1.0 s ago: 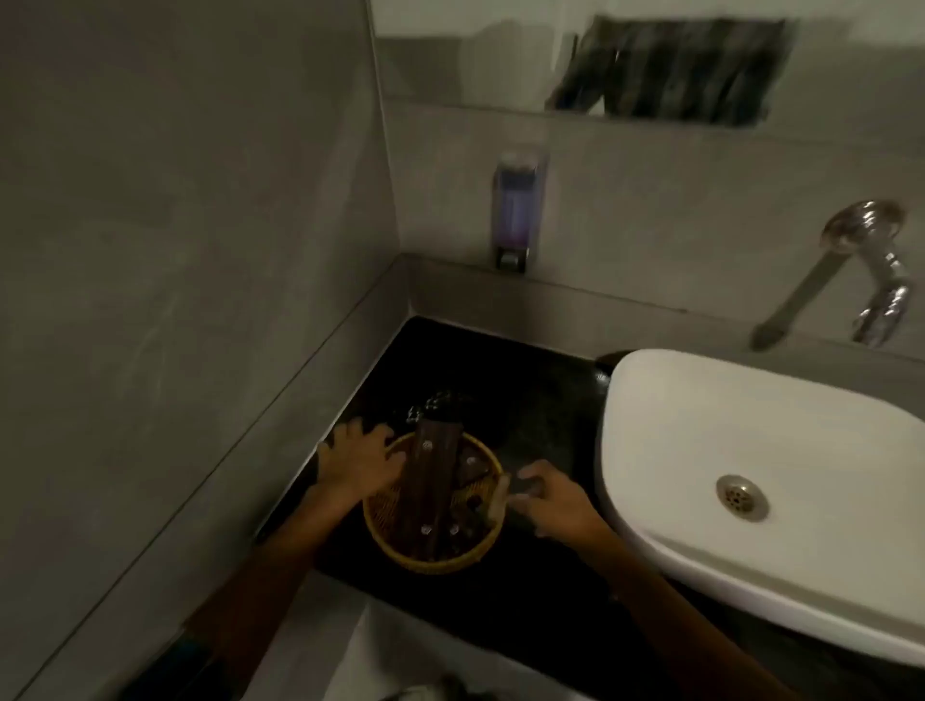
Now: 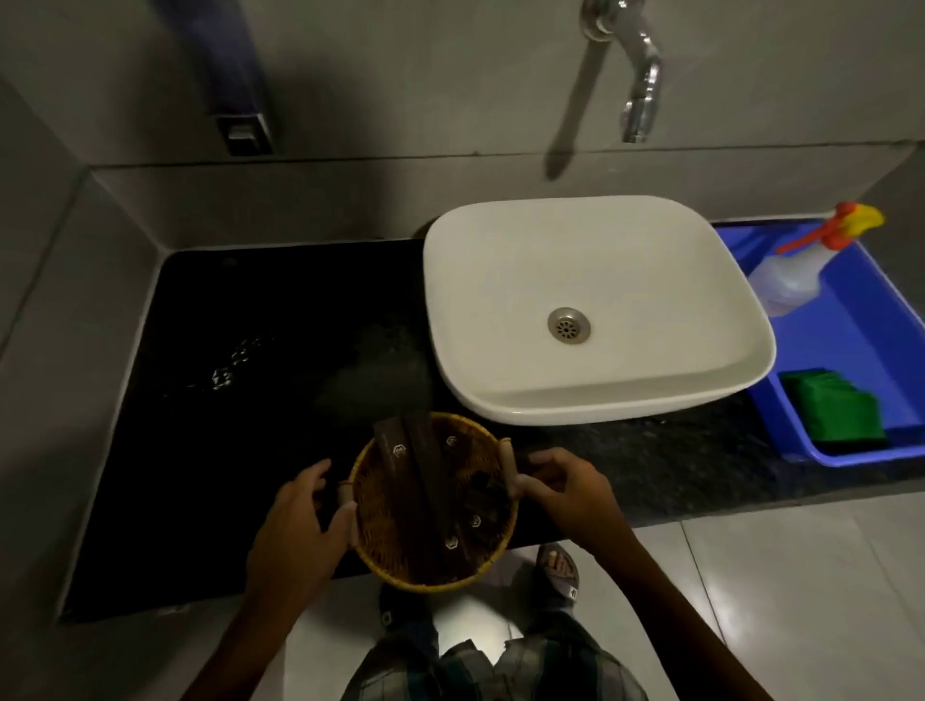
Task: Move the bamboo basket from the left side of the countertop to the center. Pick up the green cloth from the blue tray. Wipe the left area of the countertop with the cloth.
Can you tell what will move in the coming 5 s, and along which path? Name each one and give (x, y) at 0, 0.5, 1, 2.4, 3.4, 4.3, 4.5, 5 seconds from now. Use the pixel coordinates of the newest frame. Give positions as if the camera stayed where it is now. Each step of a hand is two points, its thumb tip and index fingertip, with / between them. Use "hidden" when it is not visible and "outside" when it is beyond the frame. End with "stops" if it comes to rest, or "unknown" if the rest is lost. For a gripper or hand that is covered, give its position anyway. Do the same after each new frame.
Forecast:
folded green cloth: (834, 408) (834, 408) (828, 398) (175, 487) (288, 347) (198, 382) (239, 438) (338, 334)
left hand: (356, 507)/(330, 464) (760, 375)/(760, 346) (817, 446)/(820, 415) (216, 478)/(159, 452) (316, 364)/(303, 335) (236, 400)/(221, 371) (280, 450)/(268, 415) (334, 321)/(324, 293)
right hand: (516, 481)/(523, 467) (823, 409)/(831, 406) (837, 409)/(866, 397) (297, 384)/(312, 354) (362, 324)/(390, 299) (361, 324)/(389, 299) (363, 325)/(390, 303) (375, 301)/(384, 279)

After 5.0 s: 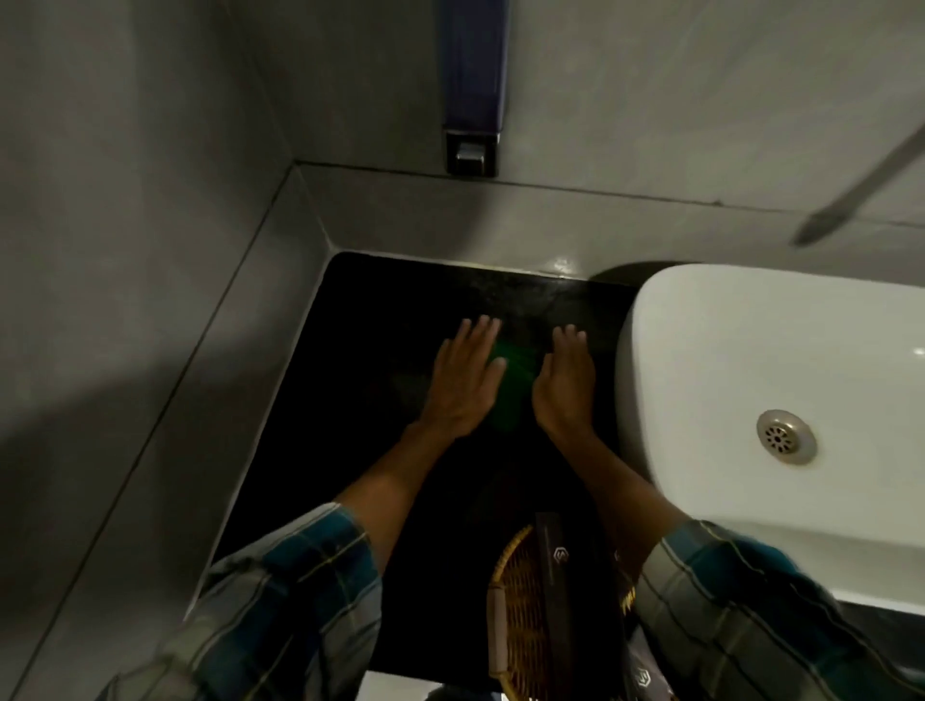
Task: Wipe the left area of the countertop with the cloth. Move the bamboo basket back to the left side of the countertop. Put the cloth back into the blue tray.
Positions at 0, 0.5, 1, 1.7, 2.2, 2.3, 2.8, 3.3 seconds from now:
round bamboo basket with toiletries: (571, 622) (571, 622) (583, 623) (450, 508) (451, 496) stops
folded green cloth: (500, 383) (466, 353) (475, 367) (475, 367) (493, 361) (518, 347) outside outside
left hand: (497, 366)/(489, 330) (378, 418)/(369, 388) (504, 608)/(492, 567) (367, 468)/(354, 437) (488, 340)/(464, 337) (523, 321)/(507, 327) outside outside
right hand: (547, 353)/(558, 327) (453, 375)/(465, 332) (672, 651)/(676, 607) (535, 536)/(533, 495) (662, 541)/(686, 502) (702, 517)/(725, 494) outside outside

